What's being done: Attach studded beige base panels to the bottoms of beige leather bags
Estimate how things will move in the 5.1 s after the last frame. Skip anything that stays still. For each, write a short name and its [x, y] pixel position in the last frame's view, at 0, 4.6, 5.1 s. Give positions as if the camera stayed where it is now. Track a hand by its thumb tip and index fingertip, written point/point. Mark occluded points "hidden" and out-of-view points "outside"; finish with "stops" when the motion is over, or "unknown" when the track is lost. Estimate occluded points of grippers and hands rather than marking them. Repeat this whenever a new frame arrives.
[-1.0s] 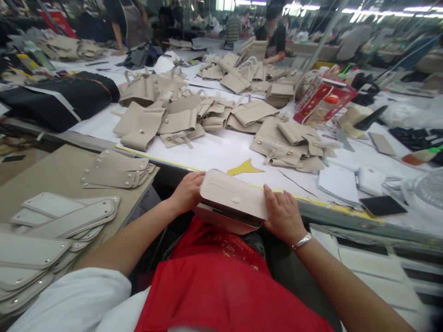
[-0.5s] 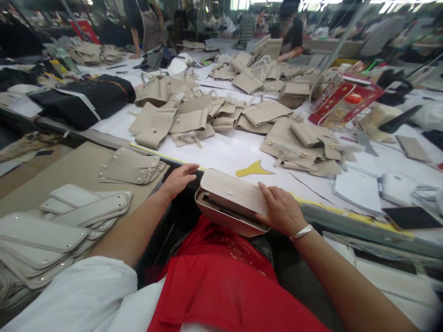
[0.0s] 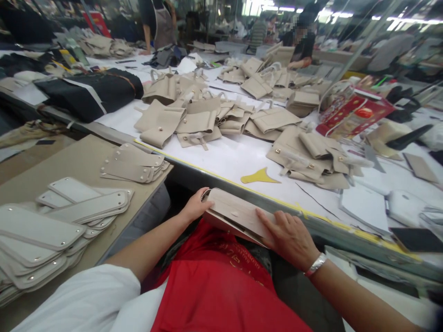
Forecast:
left hand: [212, 203]/[209, 189] [203, 199]/[201, 205] [208, 197]/[198, 202]
right hand: [263, 232]/[257, 209] [266, 231]/[262, 237] [279, 233]/[281, 238]

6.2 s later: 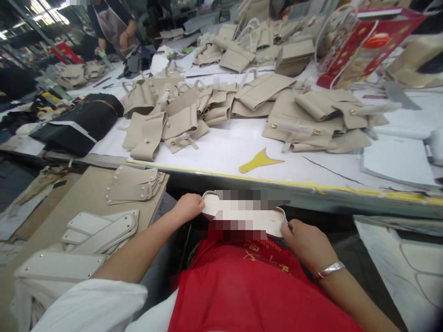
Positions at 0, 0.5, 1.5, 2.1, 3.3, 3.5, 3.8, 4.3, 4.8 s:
left hand: [203, 201]/[200, 208] [203, 196]/[202, 210] [208, 202]/[200, 205] [260, 243]/[270, 228] [262, 248]/[270, 230] stops
right hand: [283, 224]/[290, 236] [287, 231]/[290, 232] [283, 224]/[289, 235] [285, 224]/[289, 234] [279, 223]/[286, 227] [278, 223]/[284, 226] [277, 223]/[284, 227] [279, 224]/[293, 229] [275, 223]/[288, 233]

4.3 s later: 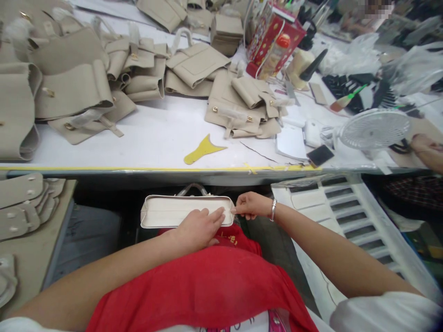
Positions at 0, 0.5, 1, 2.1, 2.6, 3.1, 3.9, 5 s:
beige leather bag: [188, 211] [186, 211] [187, 212] [191, 214] [197, 217] [195, 216] [188, 215] [186, 217]
left hand: [217, 242]/[225, 218] [216, 243]/[224, 219] [219, 246]/[226, 220] [169, 206]/[174, 189] [205, 205]/[213, 204] [206, 208]/[212, 205] [173, 207]/[187, 205] [192, 234]/[197, 226]
right hand: [229, 213]/[239, 213] [225, 212]/[236, 219] [229, 214]/[237, 216] [230, 207]/[233, 201] [225, 203]/[222, 203] [221, 202]/[222, 204] [191, 202]/[197, 197] [216, 231]/[215, 223]

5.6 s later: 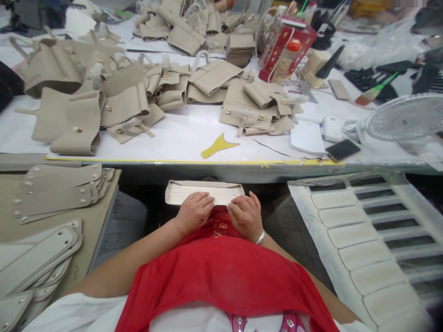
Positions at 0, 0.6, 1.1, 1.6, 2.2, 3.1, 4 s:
beige leather bag: [205, 194] [205, 194] [204, 193] [202, 191] [201, 192] [201, 193] [198, 211]
left hand: [211, 208]/[216, 204] [212, 203]/[210, 204] [210, 202]/[209, 203] [195, 200]/[192, 202] [187, 198]/[184, 201] [168, 199]/[169, 197] [246, 253]/[237, 257]
right hand: [230, 208]/[228, 209] [231, 205]/[243, 206] [222, 202]/[218, 215] [210, 199]/[206, 211] [196, 200]/[189, 211] [174, 201]/[166, 214] [262, 186]/[237, 191]

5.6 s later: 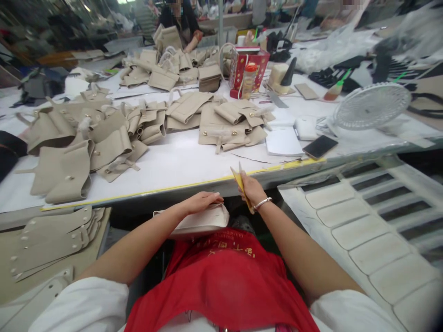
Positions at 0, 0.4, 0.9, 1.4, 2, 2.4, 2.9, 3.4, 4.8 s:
beige leather bag: [196, 221] [193, 220] [191, 220] [190, 219] [189, 219] stops
yellow Y-shaped plastic tool: [241, 185] [236, 215] [234, 210] [234, 213] [231, 211] [221, 207] [229, 191] [259, 233] [231, 229]
left hand: [221, 192]/[225, 202] [224, 195]/[227, 208] [216, 185]/[223, 202] [218, 198]/[218, 209] [214, 202]/[213, 212] [201, 203]/[203, 209] [190, 219]/[190, 200] [219, 234]/[217, 202] [231, 213]/[228, 197]
right hand: [241, 171]/[232, 182] [228, 203]/[235, 210] [221, 198]/[228, 203] [219, 201]/[226, 205] [215, 202]/[222, 203] [202, 202]/[209, 202] [209, 186]/[217, 187] [248, 230]/[246, 228] [224, 223]/[225, 222]

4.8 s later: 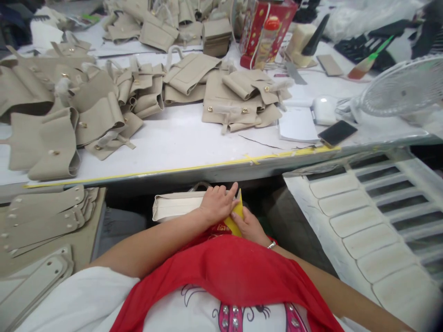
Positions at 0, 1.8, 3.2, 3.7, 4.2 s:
yellow Y-shaped plastic tool: [235, 216] [211, 174] [160, 185] [158, 177] [161, 173]
left hand: [238, 201]/[236, 184] [217, 220]/[212, 192] unknown
right hand: [231, 212]/[232, 210] [198, 174]/[203, 176] [138, 196]/[155, 192] [139, 192]/[156, 186] [145, 189]/[158, 184]

